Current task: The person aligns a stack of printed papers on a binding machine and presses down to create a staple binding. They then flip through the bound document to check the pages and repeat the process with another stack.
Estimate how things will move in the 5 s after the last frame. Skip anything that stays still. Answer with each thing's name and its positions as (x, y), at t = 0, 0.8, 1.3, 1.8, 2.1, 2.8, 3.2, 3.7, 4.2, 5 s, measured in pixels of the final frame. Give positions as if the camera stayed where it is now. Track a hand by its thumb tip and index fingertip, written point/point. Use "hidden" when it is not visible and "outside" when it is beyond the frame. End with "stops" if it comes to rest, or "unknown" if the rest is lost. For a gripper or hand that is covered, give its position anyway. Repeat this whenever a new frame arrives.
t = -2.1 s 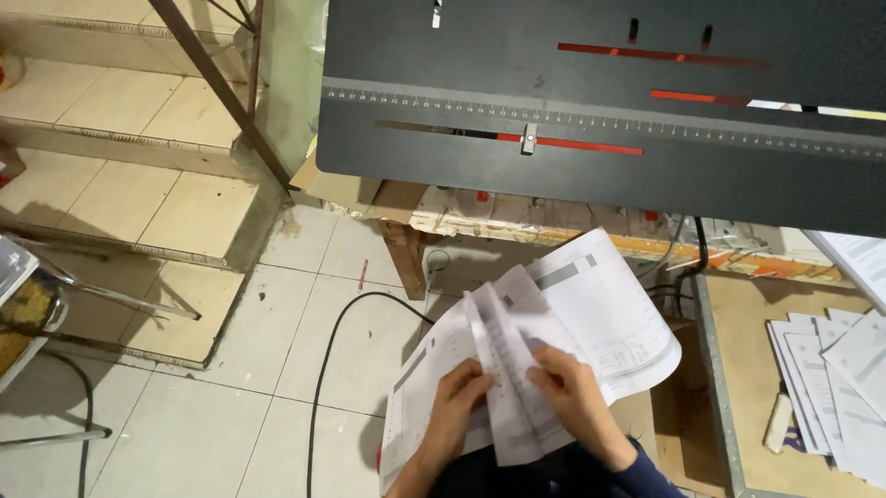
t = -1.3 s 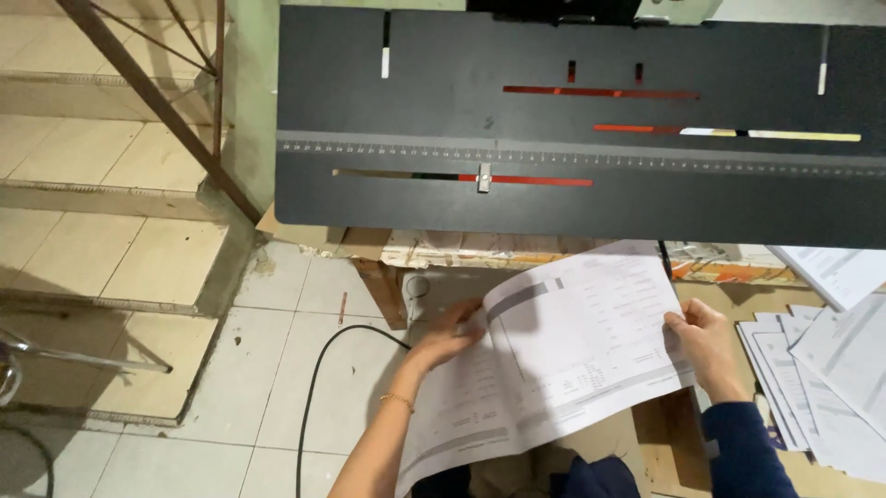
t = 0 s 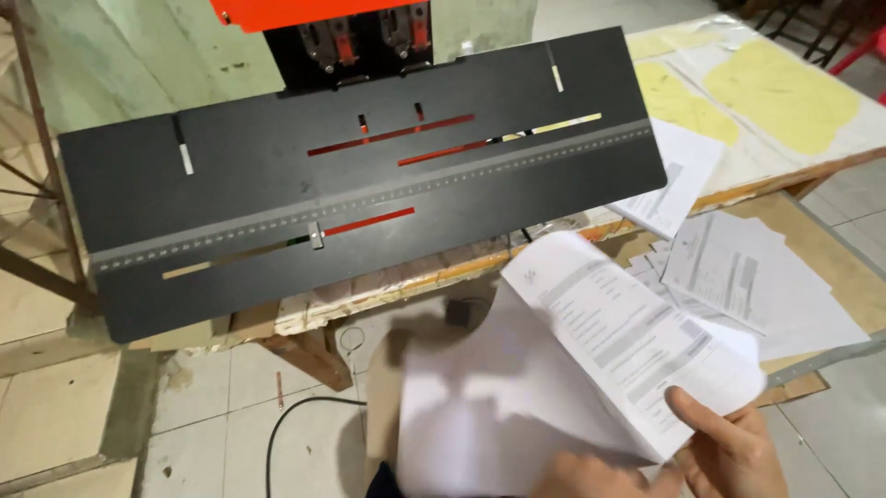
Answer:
printed white paper booklet: (581, 367) (685, 289) (634, 330) (556, 335) (608, 365) (647, 170) (606, 184) (522, 173) (607, 320) (679, 279)
left hand: (658, 476)/(656, 463) (620, 313)/(608, 235) (591, 282)/(590, 280) (660, 398)/(598, 375) (539, 350)/(532, 339) outside (531, 131)/(535, 86) (448, 161)/(458, 108) (608, 309)/(607, 316) (522, 193)/(534, 194)
right hand: (678, 392)/(664, 353) (757, 349)/(766, 278) (722, 344)/(715, 311) (705, 408)/(645, 271) (671, 310)/(718, 306) (739, 143)/(735, 167) (703, 111)/(705, 129) (609, 96)/(611, 110) (619, 286)/(590, 253) outside/(861, 246)

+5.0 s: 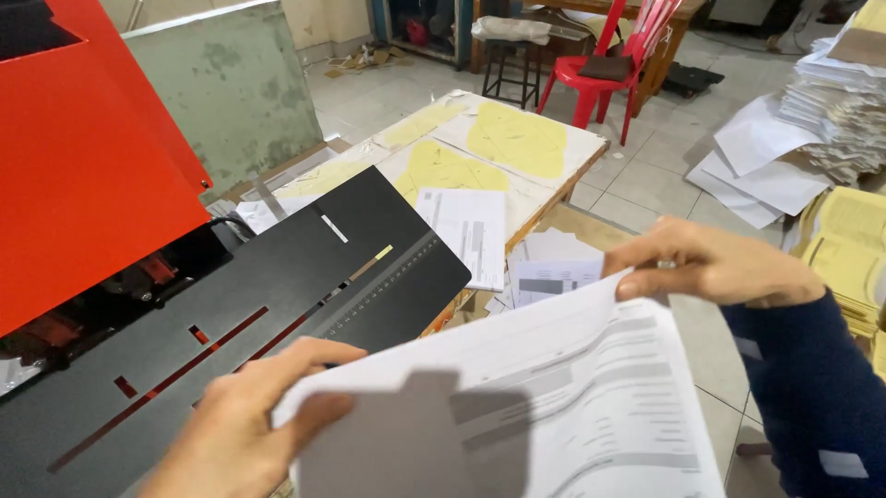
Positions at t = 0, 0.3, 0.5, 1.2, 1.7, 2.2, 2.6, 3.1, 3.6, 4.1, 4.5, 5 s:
printed white paper booklet: (512, 408) (536, 254) (480, 313) (353, 355) (248, 437) (260, 414) (256, 412) (250, 413) (245, 415) (242, 420) (240, 428) (232, 428)
left hand: (348, 390)/(363, 372) (247, 287)/(262, 269) (369, 334)/(369, 301) (257, 396)/(243, 330) (45, 446)/(6, 389) (5, 391)/(31, 370) outside/(53, 371) (7, 393)/(48, 380) (10, 400)/(52, 363) (13, 401)/(28, 376) (35, 396)/outside (262, 448)/(229, 426)
right hand: (614, 292)/(609, 317) (615, 183)/(608, 179) (542, 221)/(540, 211) (371, 233)/(366, 196) (251, 273)/(235, 240) (229, 251)/(232, 249) (212, 256)/(223, 259) (214, 273)/(219, 238) (208, 294)/(216, 246) (238, 291)/(214, 267) (245, 447)/(215, 392) (251, 433)/(208, 391)

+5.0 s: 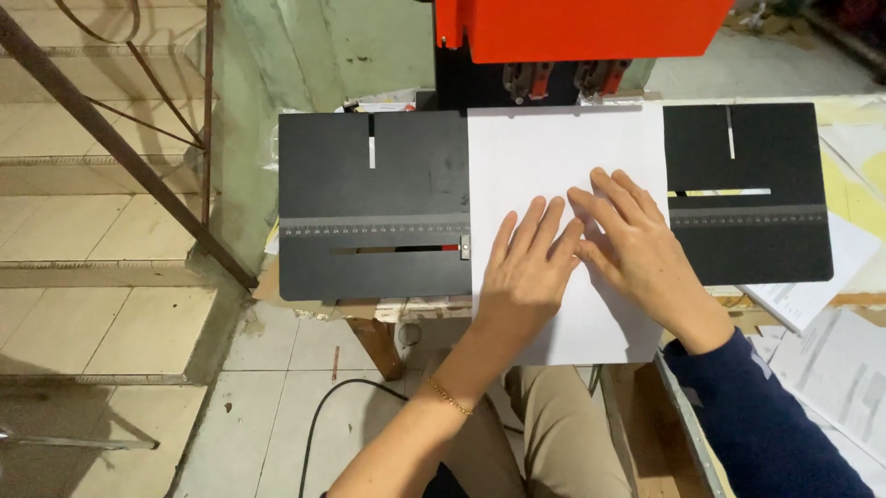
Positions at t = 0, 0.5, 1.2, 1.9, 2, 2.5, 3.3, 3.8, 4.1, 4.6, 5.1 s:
printed white paper booklet: (568, 228) (567, 217) (565, 219) (573, 197) (571, 186) (573, 224) (748, 124) outside outside stops
left hand: (578, 256)/(579, 222) (580, 253)/(579, 223) (578, 255)/(580, 223) (498, 349)/(497, 352) (495, 350)/(478, 362) (501, 417)/(496, 395) (600, 353)/(660, 340) (679, 384)/(713, 380) (680, 401)/(693, 408) (649, 420)/(660, 421) (630, 380)/(647, 382)
right hand: (569, 243)/(567, 193) (567, 243)/(567, 192) (570, 245)/(569, 193) (575, 249)/(571, 202) (578, 256)/(571, 209) (618, 272)/(618, 233) (724, 322)/(699, 248) outside (859, 387)/(859, 375) (757, 291)/(760, 276) (736, 279)/(749, 275)

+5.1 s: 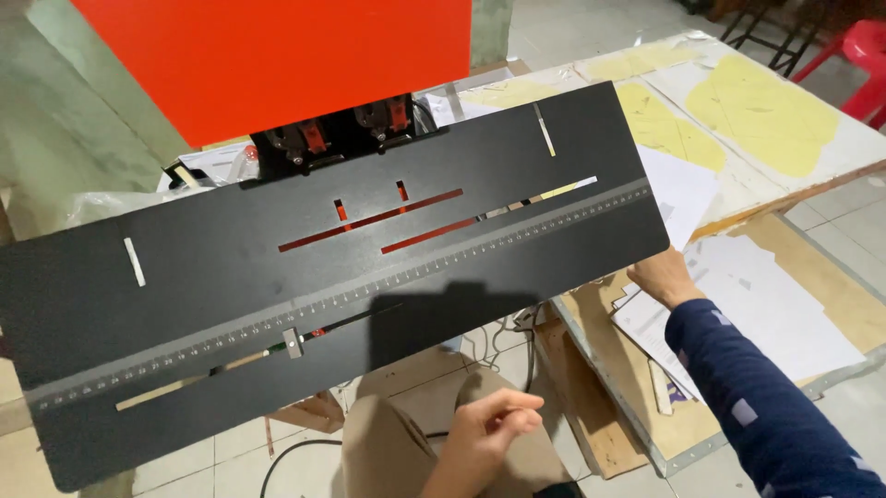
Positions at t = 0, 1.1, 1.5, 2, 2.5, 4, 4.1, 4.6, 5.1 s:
printed white paper booklet: (681, 194) (681, 194) (680, 197) (580, 398) (606, 436) (662, 381) (673, 368) (680, 443) (661, 414)
left hand: (526, 416)/(543, 409) (541, 419)/(562, 420) (555, 410)/(570, 396) (576, 394)/(562, 411) (571, 414)/(592, 408) (502, 347)/(509, 334) (527, 356)/(528, 359) (663, 380)/(667, 360) (637, 366)/(691, 332)
right hand: (607, 254)/(619, 242) (622, 255)/(628, 250) (604, 263)/(608, 263) (629, 409)/(610, 386) (623, 371)/(633, 361) (808, 313)/(827, 344) (835, 302)/(862, 339) (692, 311)/(689, 310) (680, 323)/(670, 319)

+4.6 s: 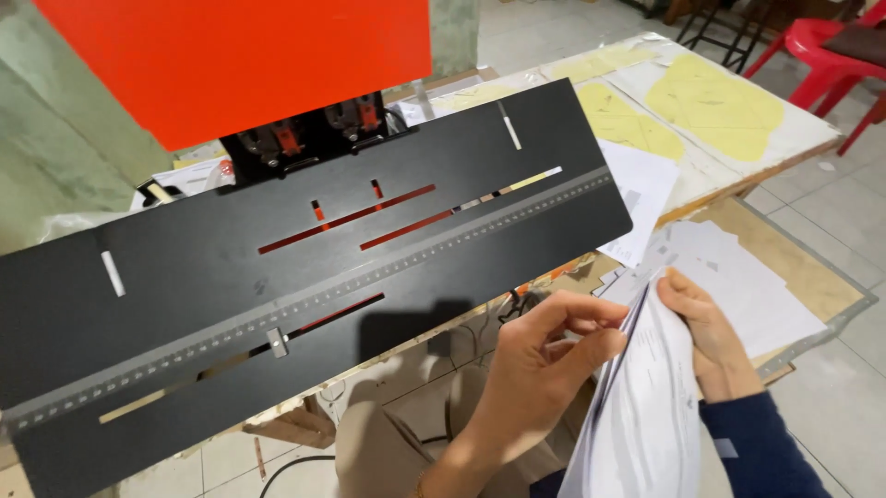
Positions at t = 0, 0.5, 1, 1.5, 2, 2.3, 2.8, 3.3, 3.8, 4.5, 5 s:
printed white paper booklet: (644, 401) (625, 379) (640, 377) (629, 372) (620, 395) (708, 345) (687, 356) (665, 359) (648, 369) (700, 389) (679, 373)
left hand: (620, 338)/(623, 320) (598, 329)/(643, 292) (595, 285)/(599, 280) (652, 338)/(653, 279) (611, 301)/(644, 264) (594, 310)/(596, 288) (654, 295)/(646, 261) (637, 303)/(629, 264) (627, 303)/(617, 262) (589, 299)/(596, 279) (588, 353)/(599, 287)
right hand: (656, 286)/(654, 286) (646, 299)/(638, 297) (670, 315)/(653, 307) (677, 319)/(661, 311) (686, 322)/(670, 315) (847, 339)/(782, 320) (675, 396)/(649, 363) (653, 415)/(671, 409) (651, 410)/(648, 407) (734, 300)/(720, 296) (784, 357)/(776, 336)

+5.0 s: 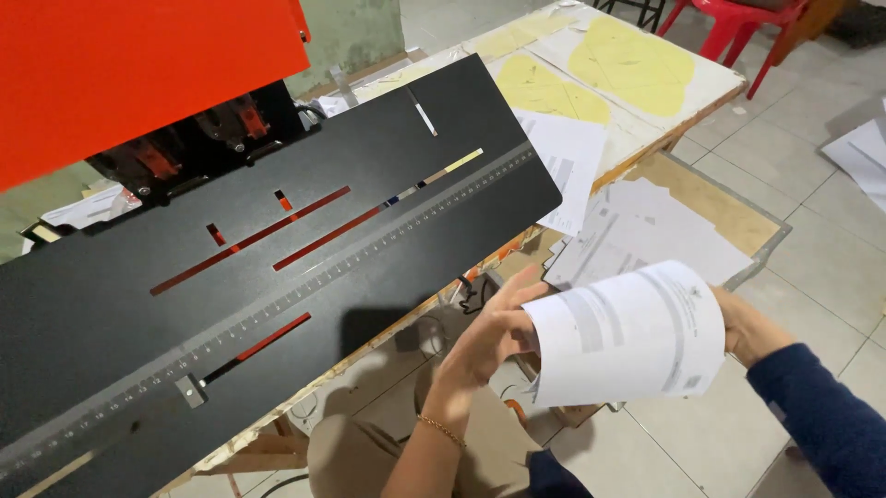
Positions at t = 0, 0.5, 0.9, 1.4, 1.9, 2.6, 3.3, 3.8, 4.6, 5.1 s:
printed white paper booklet: (623, 336) (629, 335) (638, 300) (592, 257) (576, 233) (561, 254) (571, 253) (565, 253) (602, 230) (600, 236)
left hand: (531, 337)/(536, 267) (549, 278)/(556, 287) (555, 266)/(569, 260) (553, 257)/(554, 286) (604, 345)/(608, 305) (620, 340)/(625, 319) (611, 333)/(614, 331) (599, 324)/(593, 308) (584, 291)/(559, 243) (524, 246)/(523, 208)
right hand: (714, 301)/(705, 283) (698, 374)/(674, 373) (752, 309)/(771, 327) (696, 359)/(649, 306) (610, 335)/(620, 294) (635, 336)/(627, 313) (613, 361)/(627, 326) (632, 320)/(619, 332) (600, 413)/(631, 330) (636, 330)/(646, 301)

